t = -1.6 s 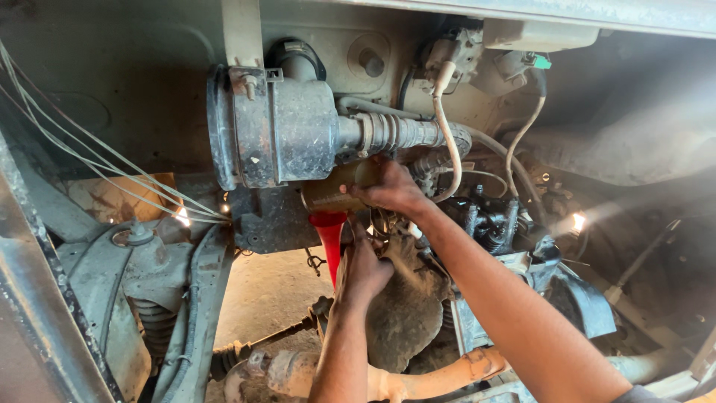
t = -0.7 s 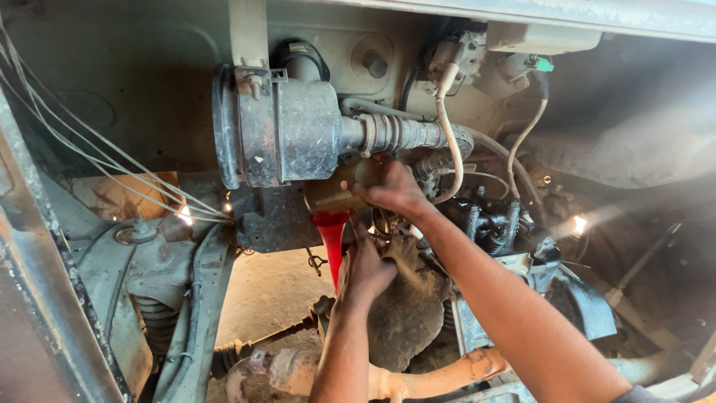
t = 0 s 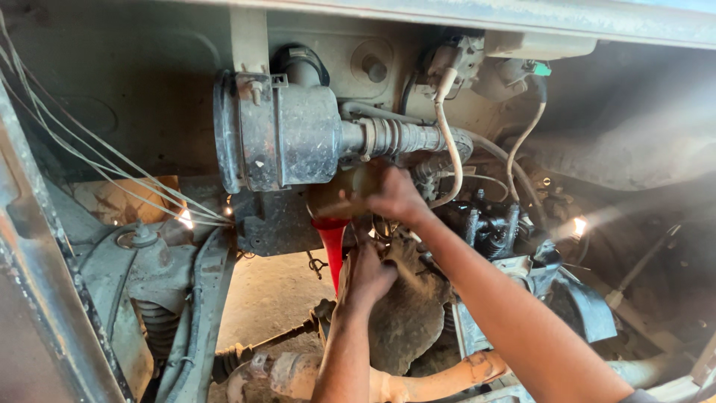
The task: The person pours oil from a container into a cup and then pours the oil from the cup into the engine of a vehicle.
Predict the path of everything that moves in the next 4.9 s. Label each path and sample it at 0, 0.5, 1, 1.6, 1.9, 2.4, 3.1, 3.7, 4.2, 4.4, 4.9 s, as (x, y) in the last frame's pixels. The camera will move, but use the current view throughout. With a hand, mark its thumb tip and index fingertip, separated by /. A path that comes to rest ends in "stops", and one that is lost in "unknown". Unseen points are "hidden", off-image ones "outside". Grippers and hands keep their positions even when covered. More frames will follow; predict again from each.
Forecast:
translucent amber plastic measuring cup: (341, 193) (347, 212) (363, 236) outside outside outside stops
left hand: (398, 249)/(350, 215) (342, 244)/(340, 240) (312, 245)/(325, 261) outside/(705, 370) outside outside outside outside outside outside outside
right hand: (345, 202)/(363, 178) (337, 251)/(387, 199) (365, 290)/(398, 232) outside outside outside outside outside outside outside outside

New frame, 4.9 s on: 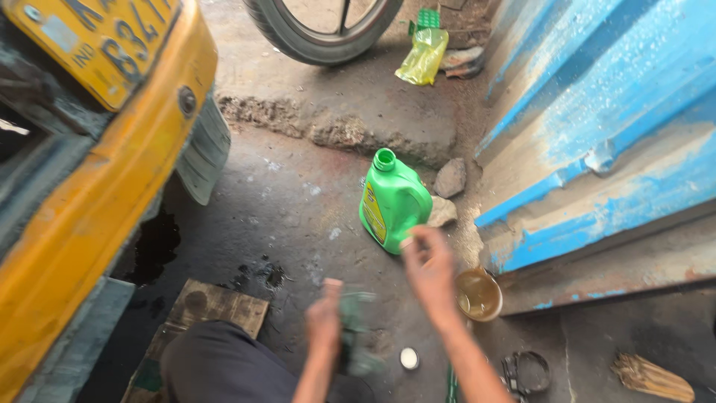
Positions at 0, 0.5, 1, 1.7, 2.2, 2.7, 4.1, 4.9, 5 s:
green engine oil jug: (394, 204) (389, 206) (347, 192) hidden hidden hidden outside outside outside
grey-green cloth rag: (356, 330) (381, 321) (381, 321) hidden hidden hidden hidden hidden hidden
left hand: (333, 282)/(340, 315) (292, 271)/(289, 278) (277, 265)/(263, 249) outside outside unknown
right hand: (407, 241)/(409, 235) (409, 204)/(412, 204) (391, 151)/(403, 167) unknown

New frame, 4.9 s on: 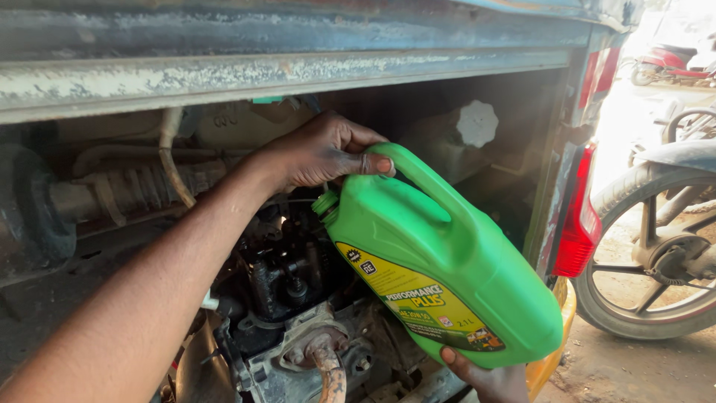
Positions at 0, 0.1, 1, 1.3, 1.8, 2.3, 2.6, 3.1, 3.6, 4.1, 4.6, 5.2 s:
green engine oil jug: (439, 263) (437, 260) (433, 254) (432, 253) (432, 250) (433, 251) (435, 253) (439, 255) (440, 256) (433, 246) (430, 244) (428, 242)
left hand: (387, 168)/(398, 156) (384, 167)/(395, 154) (361, 166)/(371, 150) (357, 166)/(366, 148) (353, 164)/(364, 148) (351, 164)/(363, 150) (352, 165)/(363, 151) (352, 168)/(364, 152) (353, 172)/(363, 155) (349, 161)/(360, 151) (346, 159)/(357, 145) (345, 155)/(353, 140)
right hand: (446, 352)/(463, 310) (446, 350)/(463, 306) (453, 340)/(466, 299) (452, 338)/(464, 295) (455, 334)/(468, 289) (456, 336)/(471, 285) (460, 338)/(472, 286) (467, 338)/(477, 288) (470, 339)/(480, 288) (462, 327)/(475, 271) (459, 324)/(474, 267) (455, 322)/(472, 261)

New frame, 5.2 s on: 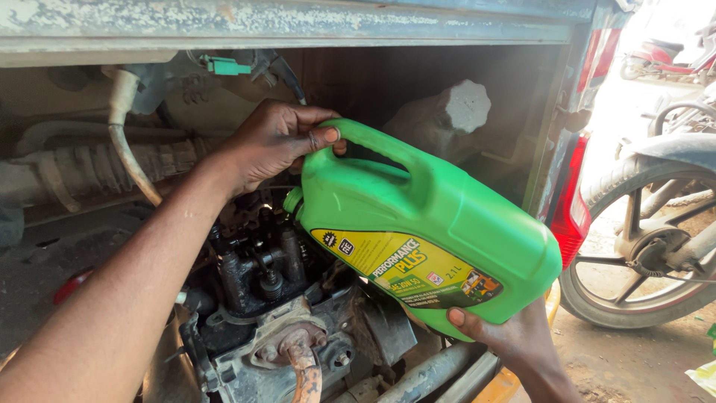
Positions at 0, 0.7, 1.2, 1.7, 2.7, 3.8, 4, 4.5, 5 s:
left hand: (335, 137)/(344, 121) (336, 140)/(349, 129) (336, 143)/(349, 134) (338, 145)/(349, 133) (338, 142)/(348, 131) (337, 144)/(345, 129) (338, 141)/(347, 130) (337, 143)/(344, 129) (338, 147)/(348, 136)
right hand: (451, 314)/(468, 250) (460, 317)/(473, 254) (464, 320)/(473, 261) (465, 320)/(474, 262) (463, 317)/(473, 258) (464, 313)/(476, 240) (464, 312)/(474, 243) (462, 312)/(475, 247) (469, 315)/(475, 259)

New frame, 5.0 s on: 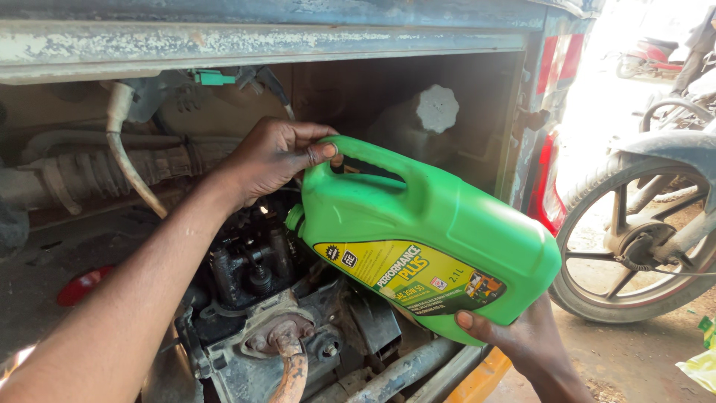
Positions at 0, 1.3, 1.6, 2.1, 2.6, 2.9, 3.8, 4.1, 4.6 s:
right hand: (462, 318)/(469, 262) (462, 314)/(469, 253) (461, 314)/(470, 254) (462, 314)/(469, 253) (464, 310)/(472, 250) (465, 311)/(474, 250) (466, 307)/(476, 245) (465, 308)/(477, 244) (465, 309)/(472, 248)

